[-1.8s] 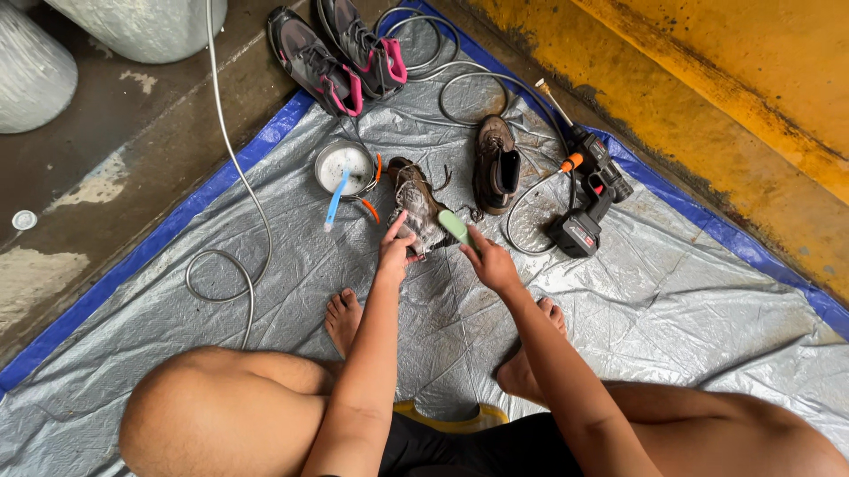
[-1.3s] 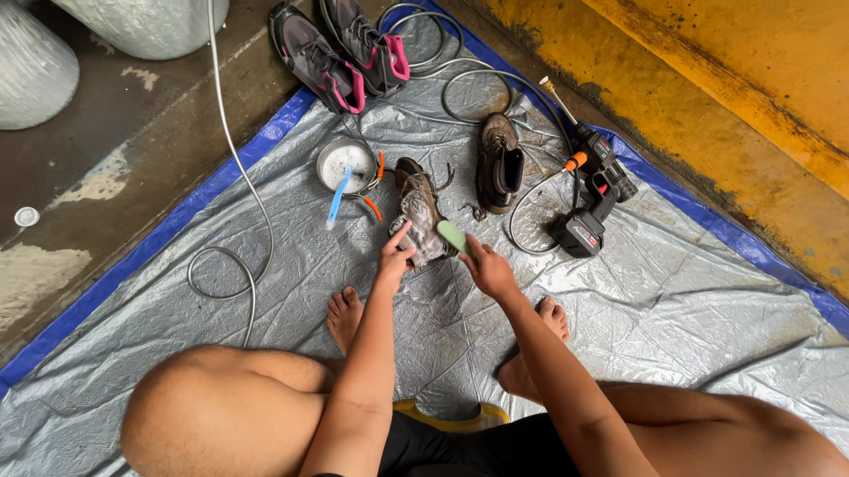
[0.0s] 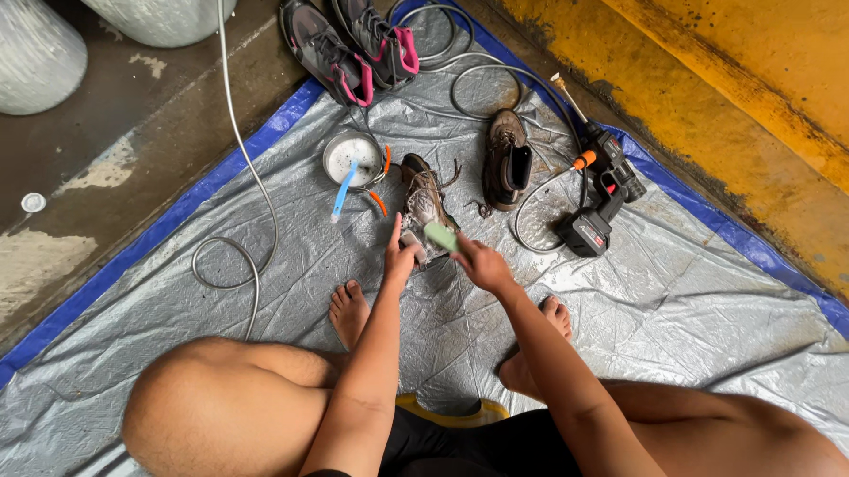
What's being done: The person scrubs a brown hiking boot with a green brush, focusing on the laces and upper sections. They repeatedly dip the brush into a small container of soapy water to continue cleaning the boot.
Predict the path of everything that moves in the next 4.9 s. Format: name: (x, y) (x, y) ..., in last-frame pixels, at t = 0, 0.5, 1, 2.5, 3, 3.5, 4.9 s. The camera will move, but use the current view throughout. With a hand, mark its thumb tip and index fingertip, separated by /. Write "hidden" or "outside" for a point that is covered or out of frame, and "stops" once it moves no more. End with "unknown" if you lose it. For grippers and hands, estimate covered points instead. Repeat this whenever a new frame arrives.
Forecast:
green scrub brush: (443, 237) (434, 245) (439, 241) (415, 212) (411, 198) (418, 222) (436, 254)
left hand: (417, 243)/(398, 212) (412, 236)/(396, 215) (422, 247)/(395, 216) (428, 251)/(410, 222) (427, 252)/(398, 227) (425, 256)/(402, 228) (422, 255)/(399, 247)
right hand: (451, 254)/(454, 237) (443, 260)/(446, 242) (446, 263)/(446, 236) (427, 227)/(418, 206) (426, 213)/(418, 191) (431, 225)/(421, 216) (451, 268)/(442, 247)

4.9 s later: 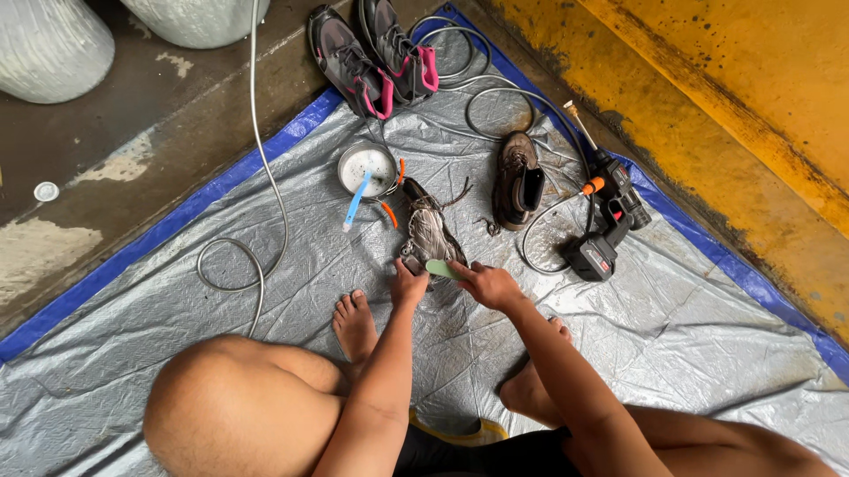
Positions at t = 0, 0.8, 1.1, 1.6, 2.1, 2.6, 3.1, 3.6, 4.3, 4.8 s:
brown hiking boot: (427, 232) (442, 217) (448, 242) (453, 234) (439, 225) stops
green scrub brush: (443, 269) (497, 241) (487, 216) (493, 207) (483, 196) (456, 221) (453, 239) (465, 206) (457, 212) (453, 230)
left hand: (427, 268)/(404, 259) (434, 246)/(425, 246) (448, 234)/(445, 227) (438, 252)/(437, 198) (446, 230)/(440, 190) (438, 221)/(434, 185) (439, 220)/(437, 185) (445, 228)/(445, 193) (443, 232)/(445, 197) (436, 226)/(438, 190)
right hand: (457, 284)/(449, 262) (487, 258)/(496, 257) (465, 239)/(481, 238) (470, 232)/(484, 234) (476, 215)/(478, 230) (447, 242)/(462, 222) (440, 256)/(463, 228) (452, 224)/(470, 197) (446, 233)/(460, 205) (448, 255)/(458, 224)

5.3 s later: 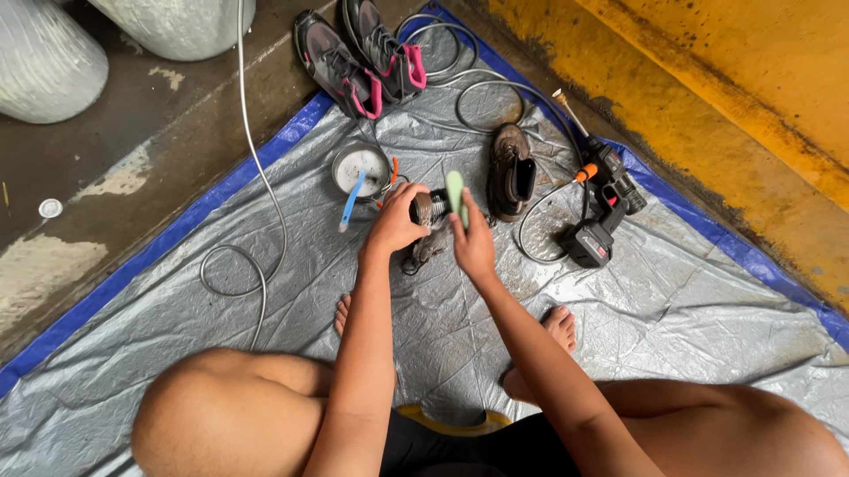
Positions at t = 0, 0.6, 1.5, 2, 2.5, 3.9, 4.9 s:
brown hiking boot: (430, 227) (429, 225) (429, 226) (427, 217) (428, 223) (425, 237) (409, 240)
green scrub brush: (456, 195) (437, 209) (462, 196) (428, 244) (434, 222) (456, 222) (445, 225)
left hand: (426, 232)/(430, 193) (428, 226)/(422, 191) (432, 231)/(428, 195) (415, 227)/(413, 187) (420, 231)/(424, 190) (429, 217)/(436, 190) (410, 205)/(422, 198)
right hand: (450, 215)/(461, 192) (442, 228)/(444, 205) (450, 219)/(463, 193) (416, 266)/(435, 239) (428, 243)/(442, 219) (455, 239)/(458, 213) (452, 236)/(453, 217)

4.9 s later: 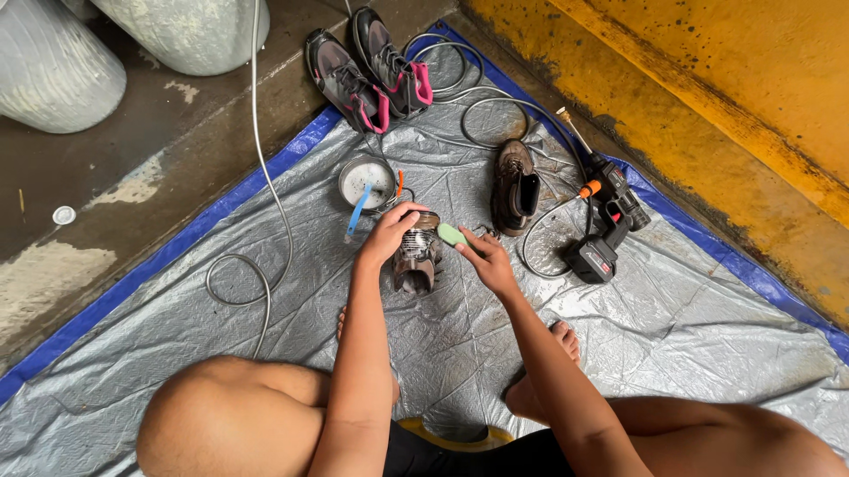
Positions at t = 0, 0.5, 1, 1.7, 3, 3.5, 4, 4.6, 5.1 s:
green scrub brush: (452, 237) (435, 231) (432, 238) (429, 251) (427, 251) (441, 247) (442, 232) stops
left hand: (419, 217)/(430, 210) (414, 213)/(424, 205) (408, 207)/(424, 195) (422, 227)/(426, 195) (423, 229)/(425, 198) (416, 228)/(420, 197) (413, 230)/(413, 191) (420, 228)/(407, 208) (409, 215)/(415, 205)
right hand: (459, 248)/(461, 230) (445, 244)/(446, 220) (440, 247)/(439, 229) (436, 255)/(434, 234) (434, 257)/(435, 243) (447, 252)/(446, 237) (449, 241)/(451, 230) (450, 236)/(452, 232) (453, 245)/(458, 227)

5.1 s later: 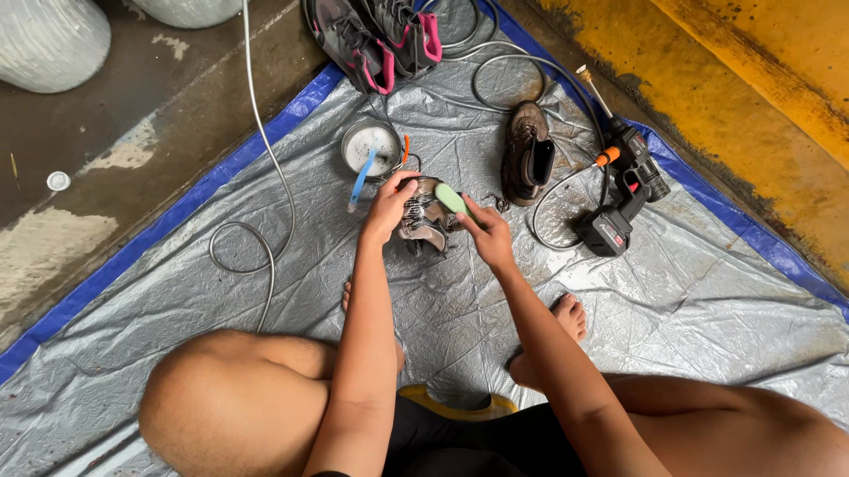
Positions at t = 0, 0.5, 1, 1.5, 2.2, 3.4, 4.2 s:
brown hiking boot: (426, 217) (425, 216) (432, 214) (430, 217) (434, 214) (422, 196) (427, 207)
green scrub brush: (451, 200) (452, 201) (431, 225) (435, 205) (433, 219) (452, 205) (439, 231)
left hand: (414, 184)/(420, 173) (410, 185)/(415, 175) (417, 184)/(417, 176) (414, 182)/(413, 176) (413, 179)/(409, 179) (395, 195)/(378, 209) (401, 211)/(382, 219)
right hand: (460, 215)/(466, 196) (453, 220)/(459, 199) (439, 237)/(437, 214) (447, 221)/(449, 201) (445, 226)/(443, 211) (456, 225)/(461, 206) (447, 246)/(448, 226)

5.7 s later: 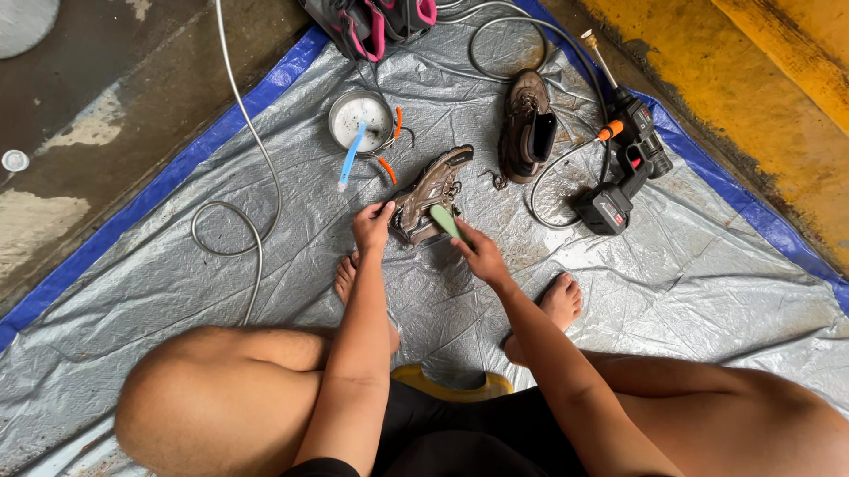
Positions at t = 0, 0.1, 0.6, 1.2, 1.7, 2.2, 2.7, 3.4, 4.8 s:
brown hiking boot: (430, 196) (429, 196) (431, 196) (431, 196) (419, 204) (412, 205) (420, 206) (442, 180) (443, 190)
green scrub brush: (446, 221) (460, 214) (443, 222) (419, 237) (421, 184) (364, 119) (355, 127) (425, 209) (440, 218)
left hand: (396, 200)/(385, 200) (396, 200)/(385, 199) (396, 200)/(387, 200) (397, 204)/(387, 204) (396, 204)/(381, 201) (395, 199)/(383, 192) (400, 200)/(390, 196) (412, 193)/(400, 189) (415, 209)/(411, 185)
right hand: (447, 240)/(451, 219) (455, 232)/(463, 214) (442, 241)/(448, 220) (428, 255)/(428, 234) (423, 205)/(432, 184) (373, 136)/(378, 116) (362, 143)/(360, 125) (436, 223)/(439, 204) (450, 239)/(449, 214)

